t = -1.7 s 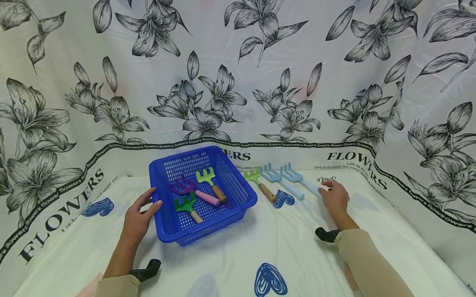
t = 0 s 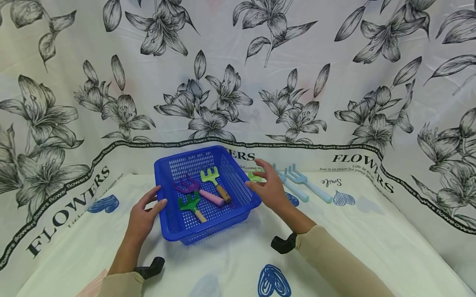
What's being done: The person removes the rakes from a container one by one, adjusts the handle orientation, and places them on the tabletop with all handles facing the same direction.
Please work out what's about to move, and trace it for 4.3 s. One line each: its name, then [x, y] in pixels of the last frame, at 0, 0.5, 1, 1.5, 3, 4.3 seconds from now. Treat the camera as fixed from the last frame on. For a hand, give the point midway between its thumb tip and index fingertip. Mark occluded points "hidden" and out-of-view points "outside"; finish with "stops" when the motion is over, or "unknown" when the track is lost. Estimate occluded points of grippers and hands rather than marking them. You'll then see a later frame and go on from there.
light green rake with wooden handle: [216, 184] [216, 184] [216, 184] [216, 184] [220, 189] [228, 190]
right hand: [246, 171] [225, 177] [216, 187] [211, 199] [209, 209] [220, 185]

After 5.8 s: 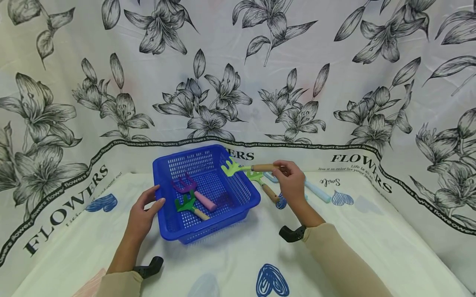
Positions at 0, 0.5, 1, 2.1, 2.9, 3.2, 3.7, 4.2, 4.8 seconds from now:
light green rake with wooden handle: [250, 168] [274, 168] [294, 170] [325, 176] [330, 185] stops
right hand: [269, 167] [292, 166] [313, 166] [345, 176] [350, 194] [347, 200] [348, 199] [336, 182] [296, 171]

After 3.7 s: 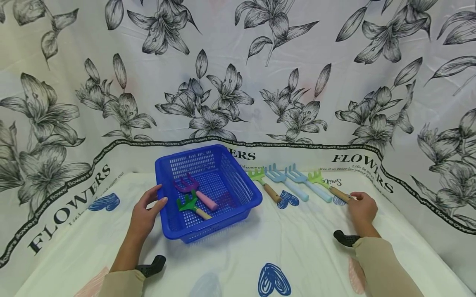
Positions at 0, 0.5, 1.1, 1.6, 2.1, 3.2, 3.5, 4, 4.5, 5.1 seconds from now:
right hand: [350, 199] [337, 182] [297, 171] [267, 173] [243, 180] [207, 187] [199, 189] [193, 203] [196, 214] [196, 214]

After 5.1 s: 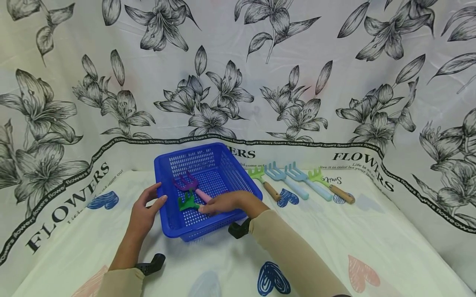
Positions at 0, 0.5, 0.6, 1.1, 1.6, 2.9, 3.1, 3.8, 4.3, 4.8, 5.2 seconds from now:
dark green rake with wooden handle: [197, 206] [199, 202] [199, 201] [202, 199] [205, 199] [249, 167] [262, 166] [296, 172] [320, 173] [338, 175] [344, 178]
right hand: [196, 212] [194, 207] [195, 205] [203, 198] [210, 187] [265, 160] [280, 159] [315, 167] [339, 170] [357, 175] [363, 179]

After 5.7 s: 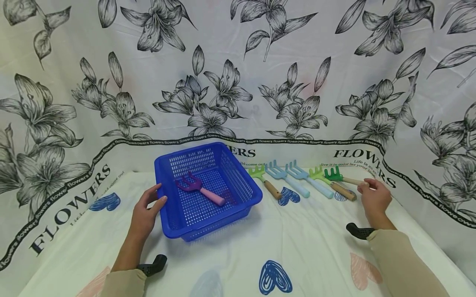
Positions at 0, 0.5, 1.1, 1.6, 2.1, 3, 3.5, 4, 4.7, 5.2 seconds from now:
right hand: [363, 182] [366, 193] [361, 193] [356, 181] [331, 172] [285, 172] [263, 174] [244, 178] [221, 187] [215, 196]

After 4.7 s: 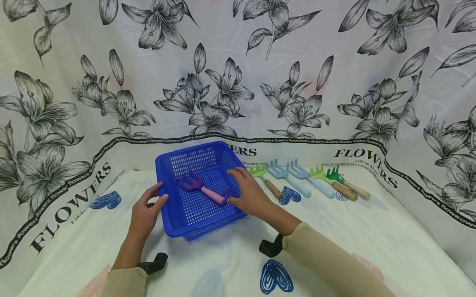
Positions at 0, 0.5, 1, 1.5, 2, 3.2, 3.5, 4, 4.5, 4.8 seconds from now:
right hand: [223, 186] [217, 195] [207, 202] [207, 207] [207, 209] [212, 189] [209, 203] [209, 210] [209, 201] [211, 190]

